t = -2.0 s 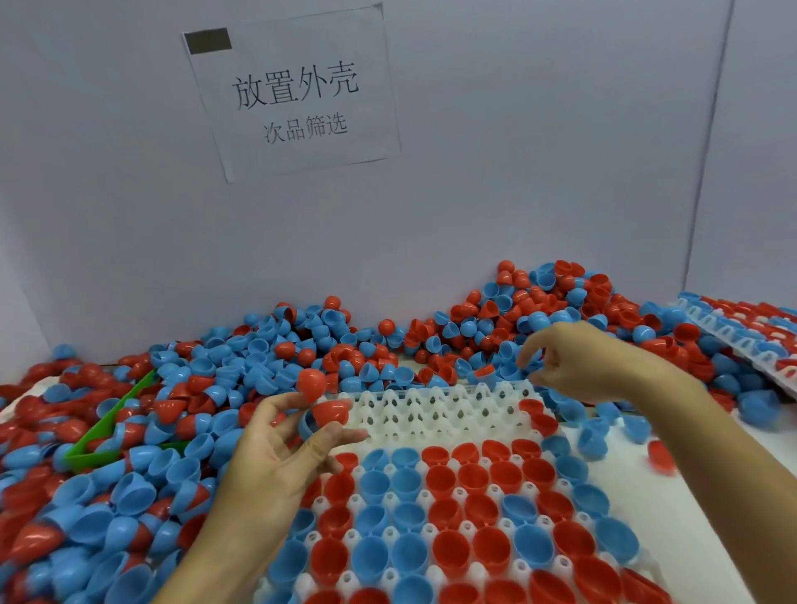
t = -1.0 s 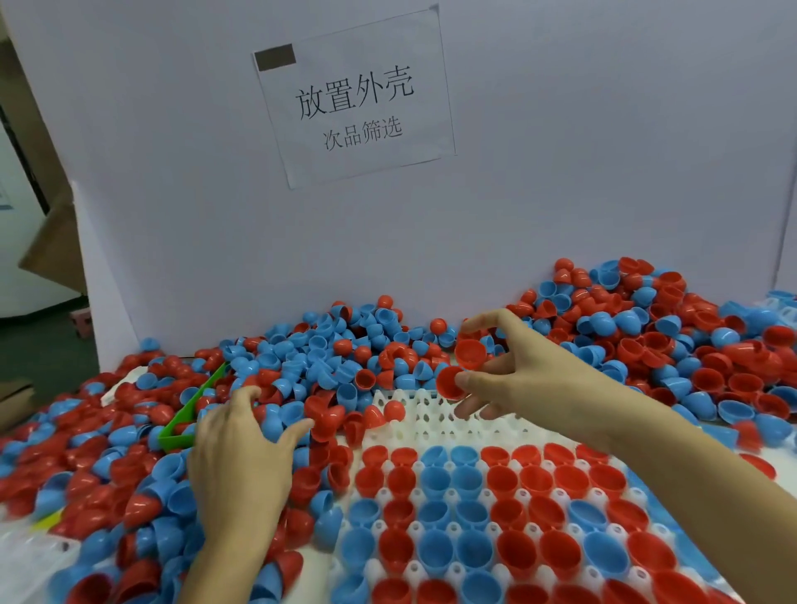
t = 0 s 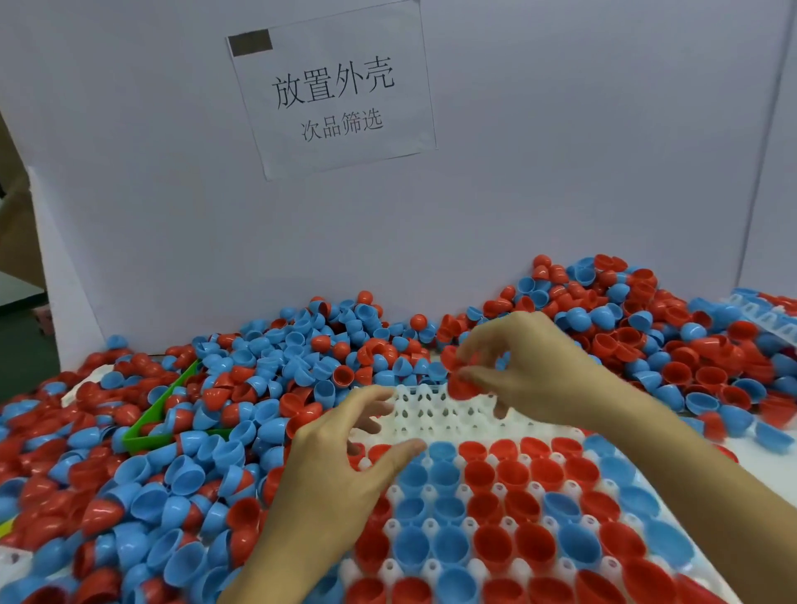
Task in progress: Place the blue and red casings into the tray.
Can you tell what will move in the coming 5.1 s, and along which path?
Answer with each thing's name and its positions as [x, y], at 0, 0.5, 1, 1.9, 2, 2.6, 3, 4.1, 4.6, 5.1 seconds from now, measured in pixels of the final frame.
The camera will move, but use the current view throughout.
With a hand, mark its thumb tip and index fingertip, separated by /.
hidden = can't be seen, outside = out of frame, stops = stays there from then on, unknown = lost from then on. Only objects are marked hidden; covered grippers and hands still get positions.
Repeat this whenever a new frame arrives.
red hinged casing: [460, 375] [552, 418] [553, 417] [556, 408] stops
bunch of mostly red casings: hidden hidden hidden hidden hidden [567, 312] [543, 304] [378, 301] [318, 311] [237, 324]
left hand: [426, 454]/[403, 392] [415, 442]/[401, 397] [389, 424]/[396, 411] [589, 340]/[551, 272] [604, 340]/[564, 272] [558, 330]/[554, 302] [546, 323]/[538, 296] [391, 302]/[392, 296] unknown
right hand: [456, 369]/[453, 369] [554, 405]/[539, 405] [557, 391]/[535, 391] [645, 259]/[626, 236] [627, 283]/[628, 246] [576, 322]/[582, 308] [560, 307]/[550, 286] [546, 291]/[529, 276] [535, 269]/[514, 265] [440, 263]/[422, 259]

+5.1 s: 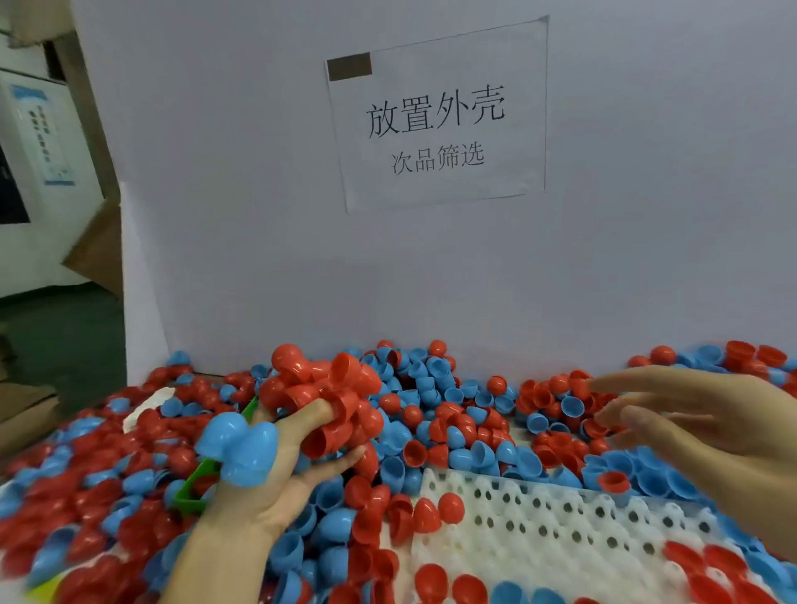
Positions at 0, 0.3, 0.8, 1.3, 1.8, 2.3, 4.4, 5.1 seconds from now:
bunch of mostly red casings: [314, 408] [321, 410] [351, 416] [375, 420] [339, 407] [356, 386] [340, 371] [330, 385]
blue hinged casing: hidden hidden hidden [461, 461] [465, 430] [391, 441] [657, 571] [658, 572]
left hand: [342, 411]/[340, 382] [344, 419]/[339, 387] [381, 435]/[380, 400] [401, 441]/[406, 405] [361, 399]/[349, 376] [378, 384]/[342, 370] [359, 350]/[345, 342] [361, 393]/[323, 354]
right hand: [639, 432]/[576, 384] [510, 428]/[476, 419] [457, 433]/[430, 400] [453, 435]/[445, 449] [471, 419]/[471, 434] [378, 478]/[379, 433] [657, 567]/[646, 560] [675, 531]/[638, 513]

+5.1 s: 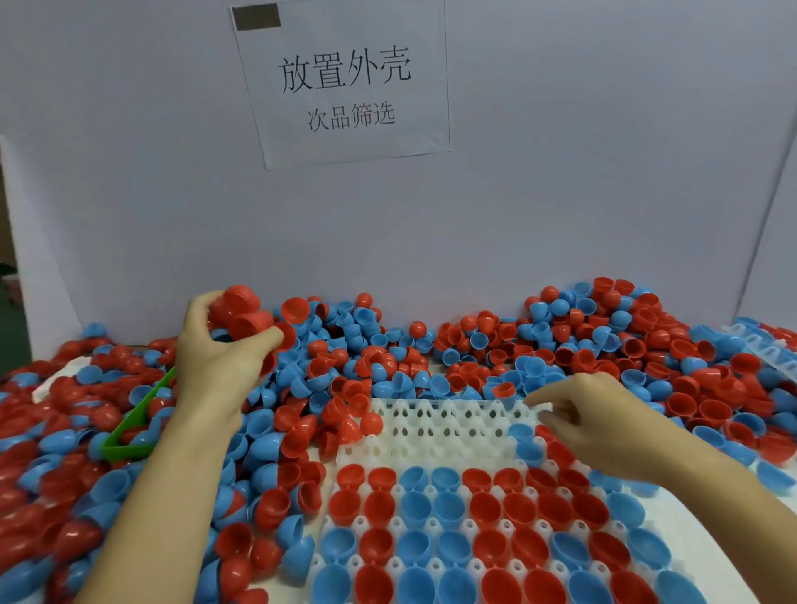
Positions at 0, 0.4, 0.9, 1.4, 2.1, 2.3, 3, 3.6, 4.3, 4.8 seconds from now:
white plastic tray: [476, 511] [476, 511] [476, 511] [476, 511] [479, 530] [476, 530] [481, 534] [498, 555] [492, 555] [489, 535]
bunch of mostly red casings: [252, 321] [268, 361] [407, 287] hidden hidden hidden hidden hidden hidden hidden
left hand: [282, 327]/[243, 293] [269, 403]/[283, 352] [427, 312]/[402, 264] [418, 305]/[432, 284] [363, 413]/[343, 464] [355, 419]/[343, 462] [344, 437]/[330, 514] [340, 445]/[338, 494] [344, 451]/[336, 505] [415, 409]/[412, 379]
right hand: [538, 410]/[514, 403] [634, 476]/[604, 464] [630, 515]/[604, 483] [617, 490]/[595, 476] [638, 473]/[656, 528] [628, 468]/[633, 518] [623, 465]/[620, 493] [641, 463]/[638, 493] [646, 466]/[648, 510] [668, 467]/[656, 498]

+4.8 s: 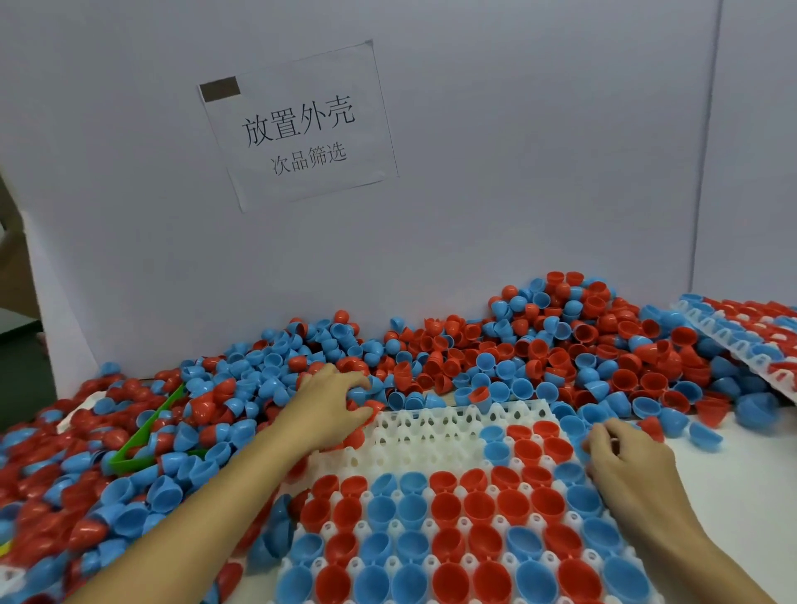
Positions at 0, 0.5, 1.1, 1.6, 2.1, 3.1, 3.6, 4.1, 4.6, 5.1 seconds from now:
red hinged casing: [352, 438] [352, 438] [340, 414] [393, 360] [438, 366] [467, 447] [465, 444] [468, 448] [469, 453] [469, 455]
left hand: [373, 405]/[373, 379] [312, 366]/[307, 342] [346, 412]/[347, 405] [385, 353]/[411, 355] [416, 350]/[437, 360] [359, 339]/[371, 341] [445, 414]/[463, 408] [454, 424]/[470, 427] [458, 433]/[468, 449] [461, 438]/[469, 446]
right hand: [597, 433]/[587, 462] [595, 433]/[580, 459] [591, 432]/[576, 458] [462, 359]/[451, 347] [432, 360]/[436, 369] [460, 431]/[459, 424] [464, 431]/[461, 428] [463, 446]/[466, 444] [468, 452]/[466, 449] [467, 452]/[466, 450]

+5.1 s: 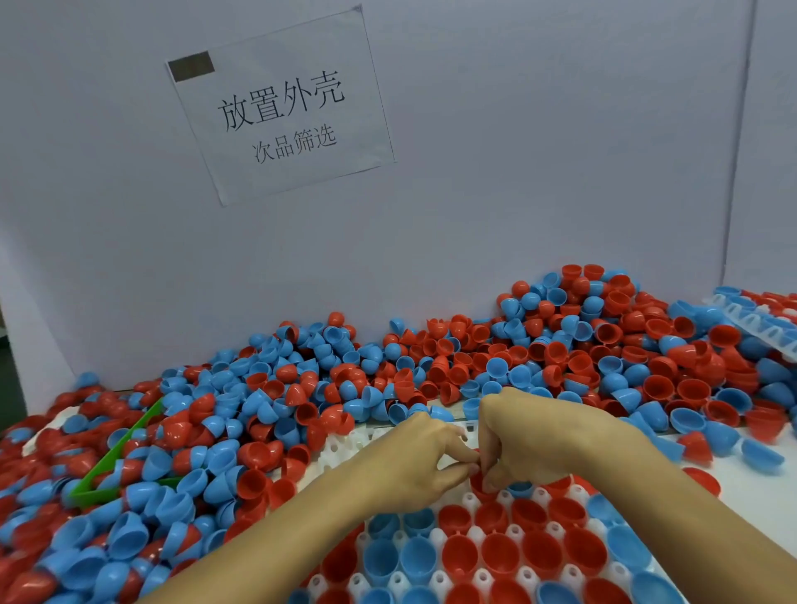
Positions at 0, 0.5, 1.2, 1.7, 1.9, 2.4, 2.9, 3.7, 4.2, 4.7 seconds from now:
bunch of red and blue casings: hidden hidden hidden [373, 353] [357, 336] [296, 349] [320, 338] [360, 341] [325, 334] [280, 328]
blue hinged casing: hidden hidden hidden hidden hidden hidden hidden [415, 395] [454, 363] [450, 385]
red hinged casing: hidden hidden hidden hidden hidden hidden hidden [399, 342] [369, 332] [322, 321]
left hand: [474, 462]/[483, 470] [358, 414]/[350, 399] [417, 411]/[409, 355] [377, 374]/[387, 337] [364, 349]/[356, 314] [311, 341]/[284, 325] [335, 334]/[314, 308] [374, 349]/[370, 320] [345, 338]/[337, 313] [298, 326]/[285, 308]
right hand: [481, 480]/[479, 475] [473, 420]/[469, 426] [491, 384]/[482, 393] [500, 372]/[487, 378] [498, 373]/[485, 379] [490, 383]/[479, 388] [491, 386]/[480, 393] [414, 412]/[408, 353] [455, 362]/[430, 361] [464, 380]/[420, 369]

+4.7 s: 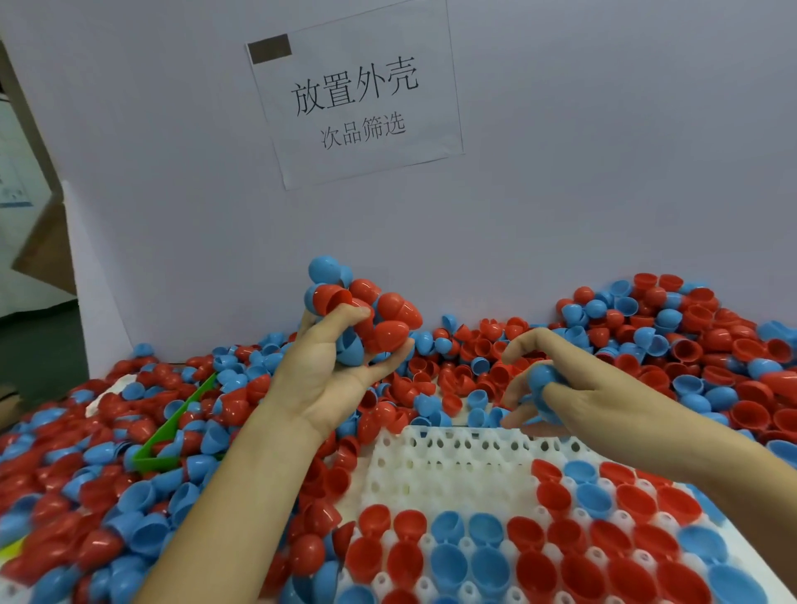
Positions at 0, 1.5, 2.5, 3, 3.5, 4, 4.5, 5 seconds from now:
bunch of red and blue casings: [356, 314] [370, 316] [380, 307] [411, 318] [449, 327] [431, 331] [443, 341] [418, 332]
blue hinged casing: [544, 390] [511, 457] [513, 489] stops
red hinged casing: [398, 310] [410, 314] [420, 307] [456, 321] [499, 334] [508, 341] [500, 350] [511, 337]
left hand: [376, 313]/[360, 294] [387, 315]/[376, 289] [398, 303]/[382, 277] [431, 320]/[422, 286] [469, 335]/[468, 302] [458, 335]/[454, 300] [460, 333]/[452, 304] [440, 328]/[431, 298]
right hand: [544, 385]/[498, 370] [498, 454]/[503, 444] [526, 478]/[511, 467] [527, 361]/[513, 346] [491, 332]/[495, 322] [495, 336]/[496, 321] [475, 358]/[477, 342] [517, 319]/[479, 333]

